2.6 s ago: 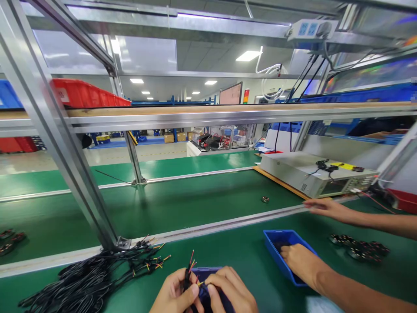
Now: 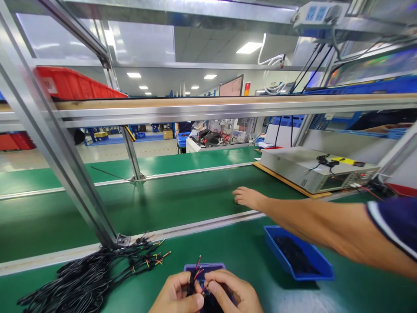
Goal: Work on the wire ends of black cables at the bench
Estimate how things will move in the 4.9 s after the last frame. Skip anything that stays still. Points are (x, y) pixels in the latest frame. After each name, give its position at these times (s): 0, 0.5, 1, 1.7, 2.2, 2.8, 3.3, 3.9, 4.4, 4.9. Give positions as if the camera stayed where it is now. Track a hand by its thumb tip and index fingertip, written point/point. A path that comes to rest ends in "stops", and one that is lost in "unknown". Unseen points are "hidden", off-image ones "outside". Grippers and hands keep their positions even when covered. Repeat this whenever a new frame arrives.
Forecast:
black cable with red and yellow wire ends: (192, 282) (188, 280) (188, 279) (192, 287) (189, 284) (177, 269) (187, 270) (207, 288) (204, 285) (208, 288)
small blue bin of dark parts: (206, 289) (206, 289) (206, 289) (206, 289) (206, 289) (203, 298) (205, 288) (214, 297) stops
left hand: (205, 296)/(199, 295) (201, 287)/(197, 286) (199, 287)/(195, 286) (202, 296)/(198, 294) (199, 295)/(191, 289) (186, 265)/(185, 256) (190, 263)/(192, 263) (214, 280)/(208, 289) (211, 275)/(204, 288) (212, 280)/(205, 293)

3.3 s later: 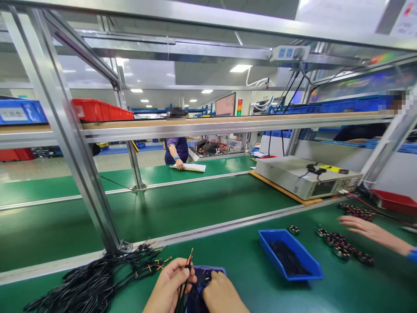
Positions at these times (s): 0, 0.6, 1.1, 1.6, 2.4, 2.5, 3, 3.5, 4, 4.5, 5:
black cable with red and yellow wire ends: (187, 269) (205, 284) (202, 280) (205, 282) (208, 287) (208, 287) (207, 286) (208, 286) (207, 286) (206, 285) (200, 286)
left hand: (189, 261)/(191, 264) (211, 274)/(206, 286) (208, 270)/(202, 284) (209, 272)/(203, 288) (210, 276)/(205, 295) (210, 276)/(205, 295) (209, 276)/(204, 294) (210, 279)/(205, 295) (209, 276)/(205, 294) (209, 277)/(204, 295) (207, 281)/(201, 284)
right hand: (206, 288)/(205, 300) (218, 278)/(213, 289) (216, 273)/(212, 285) (218, 271)/(214, 281) (217, 274)/(213, 274) (217, 274)/(212, 276) (218, 274)/(213, 275) (216, 273)/(213, 273) (216, 272)/(213, 271) (212, 272)/(208, 276) (213, 285)/(208, 288)

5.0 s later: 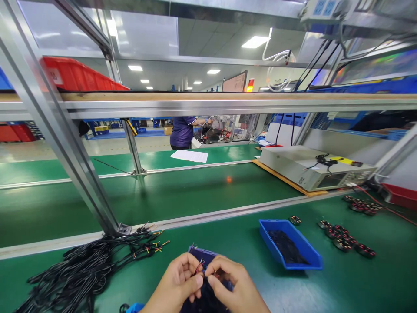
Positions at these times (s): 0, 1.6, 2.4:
black cable with red and yellow wire ends: (197, 275) (200, 275) (204, 282)
left hand: (206, 272)/(199, 272) (203, 275)/(198, 276) (205, 281)/(201, 284)

